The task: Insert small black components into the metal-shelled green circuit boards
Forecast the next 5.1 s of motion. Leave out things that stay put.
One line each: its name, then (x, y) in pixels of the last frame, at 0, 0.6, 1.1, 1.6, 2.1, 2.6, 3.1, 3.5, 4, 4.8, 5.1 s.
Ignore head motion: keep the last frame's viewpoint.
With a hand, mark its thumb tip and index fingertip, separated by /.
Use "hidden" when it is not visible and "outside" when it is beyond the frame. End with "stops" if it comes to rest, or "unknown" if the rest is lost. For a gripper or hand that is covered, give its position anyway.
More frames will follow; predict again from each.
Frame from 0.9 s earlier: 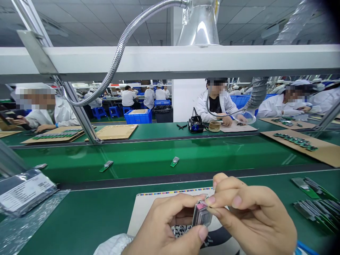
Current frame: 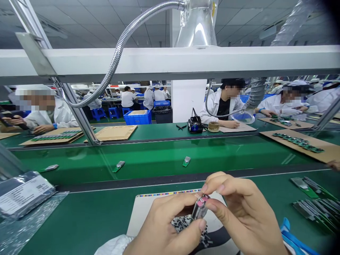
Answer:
metal-shelled green circuit board: (200, 208) (253, 175) (237, 188) (237, 192) (237, 192) (237, 192) (237, 192) (237, 192) (237, 192) hidden hidden
metal-shelled green circuit board: (186, 161) hidden hidden (156, 163) (149, 161) (122, 192) (116, 206) (170, 192) (169, 180) (179, 194) (184, 202)
metal-shelled green circuit board: (119, 166) (119, 166) (119, 166) (118, 181) (118, 190) (117, 196) (113, 204) (107, 214) stops
left hand: (200, 223)/(215, 205) (205, 156)/(203, 150) (182, 147)/(182, 147) (154, 159)/(159, 155) (150, 160)/(147, 157) (121, 196)/(121, 187) (130, 203)/(129, 198) (180, 189)/(184, 188) (169, 170)/(174, 167) (185, 191)/(186, 179) (191, 208)/(194, 191)
right hand: (213, 197)/(219, 195) (246, 167)/(251, 173) (233, 176)/(235, 177) (193, 211)/(198, 212) (193, 216)/(195, 214) (196, 215)/(196, 213) (195, 210)/(199, 212) (194, 212)/(198, 211) (197, 212)/(196, 213) (205, 185)/(202, 190) (203, 194)/(200, 199)

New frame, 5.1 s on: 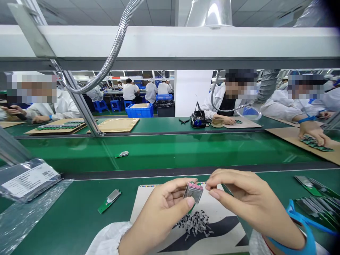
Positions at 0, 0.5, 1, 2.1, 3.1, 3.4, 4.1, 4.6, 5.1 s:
metal-shelled green circuit board: (193, 193) (205, 211) (205, 215) (203, 216) (205, 212) (205, 210) (226, 184) hidden hidden
metal-shelled green circuit board: (122, 154) (122, 154) (122, 154) (122, 154) (122, 154) (122, 154) (178, 153) (177, 151) (180, 161)
left hand: (197, 200)/(199, 183) (214, 229)/(215, 197) (215, 236)/(214, 197) (211, 235)/(210, 206) (213, 233)/(217, 212) (208, 228)/(210, 207) (182, 154)/(181, 148) (181, 153)/(180, 149) (181, 160)/(182, 155)
right hand: (210, 187)/(207, 191) (222, 202)/(226, 210) (230, 213)/(215, 215) (225, 202)/(234, 228) (221, 206)/(224, 201) (220, 203)/(221, 197) (222, 182)/(227, 184) (211, 199)/(211, 196) (200, 209)/(205, 213)

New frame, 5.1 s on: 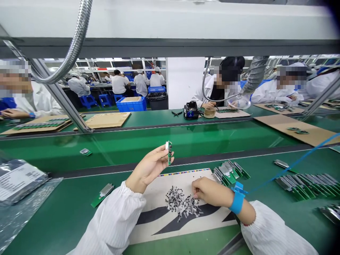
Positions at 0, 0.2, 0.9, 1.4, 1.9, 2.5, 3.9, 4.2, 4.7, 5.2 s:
metal-shelled green circuit board: (169, 152) (169, 160) (174, 177) (186, 190) (192, 196) (191, 200) (191, 200) (191, 198) (191, 197) (193, 183)
left hand: (170, 151)/(171, 146) (169, 158)/(171, 150) (181, 174)/(176, 161) (191, 186)/(193, 170) (201, 210)/(192, 189) (202, 216)/(194, 199) (199, 218)/(194, 201) (200, 215)/(194, 199) (196, 209)/(195, 200) (197, 192)/(188, 168)
right hand: (191, 195)/(196, 197) (192, 194)/(196, 196) (199, 187)/(198, 193) (208, 181)/(205, 190) (211, 182)/(203, 193) (211, 194)/(212, 208) (205, 192)/(222, 200) (205, 198)/(216, 189) (200, 191)/(203, 182) (199, 179)/(197, 176)

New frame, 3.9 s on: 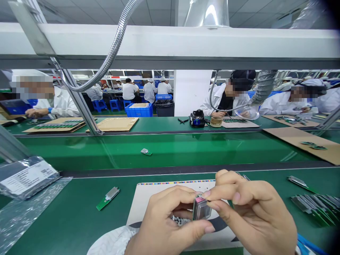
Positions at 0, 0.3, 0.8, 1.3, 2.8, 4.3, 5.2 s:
metal-shelled green circuit board: (201, 210) (202, 207) (202, 207) (202, 192) (267, 218) (267, 218) hidden
metal-shelled green circuit board: (146, 152) (146, 152) (146, 152) (146, 152) (187, 159) (183, 191) outside
left hand: (211, 229)/(206, 210) (212, 226)/(205, 209) (207, 220)/(207, 210) (208, 202)/(199, 176) (187, 162)/(181, 151) (185, 188)/(175, 165) (213, 249)/(210, 222)
right hand: (221, 200)/(238, 210) (221, 206)/(232, 198) (215, 199)/(217, 191) (211, 188)/(208, 185) (203, 212)/(205, 214) (208, 212)/(209, 212) (228, 224)/(234, 239)

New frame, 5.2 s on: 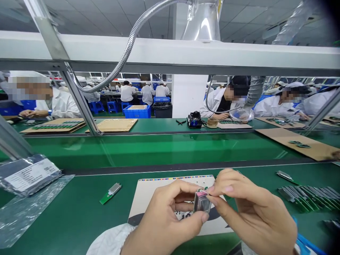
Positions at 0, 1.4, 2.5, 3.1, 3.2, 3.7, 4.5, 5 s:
metal-shelled green circuit board: (111, 193) (111, 193) (111, 193) (111, 193) (111, 193) (111, 193) (116, 190) (164, 165)
metal-shelled green circuit board: (201, 203) (201, 206) (198, 201) (200, 200) (200, 201) (202, 199) (263, 201) (265, 204)
left hand: (206, 216)/(204, 197) (205, 219)/(207, 202) (198, 212)/(203, 197) (200, 212)/(205, 203) (199, 212)/(205, 203) (200, 208)/(201, 201) (118, 191)/(118, 186) (166, 167)/(166, 159)
right hand: (218, 194)/(219, 194) (218, 192)/(235, 223) (214, 194)/(234, 221) (216, 195)/(225, 187) (215, 194)/(224, 187) (206, 202)/(205, 189) (258, 193)/(260, 195) (199, 199)/(204, 200)

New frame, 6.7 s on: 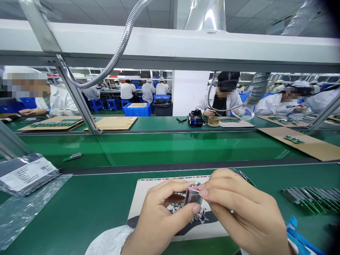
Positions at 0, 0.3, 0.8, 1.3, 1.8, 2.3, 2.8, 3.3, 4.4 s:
left hand: (199, 206)/(199, 191) (198, 206)/(198, 192) (198, 206)/(199, 193) (198, 207)/(199, 194) (199, 208)/(200, 195) (200, 210)/(200, 196) (198, 209)/(199, 197) (199, 211)/(199, 198) (200, 206)/(203, 199)
right hand: (213, 193)/(202, 201) (212, 193)/(215, 214) (216, 193)/(215, 216) (211, 192)/(211, 216) (211, 191)/(221, 213) (211, 191)/(221, 213) (213, 189)/(222, 207) (211, 194)/(223, 204) (208, 195)/(216, 190)

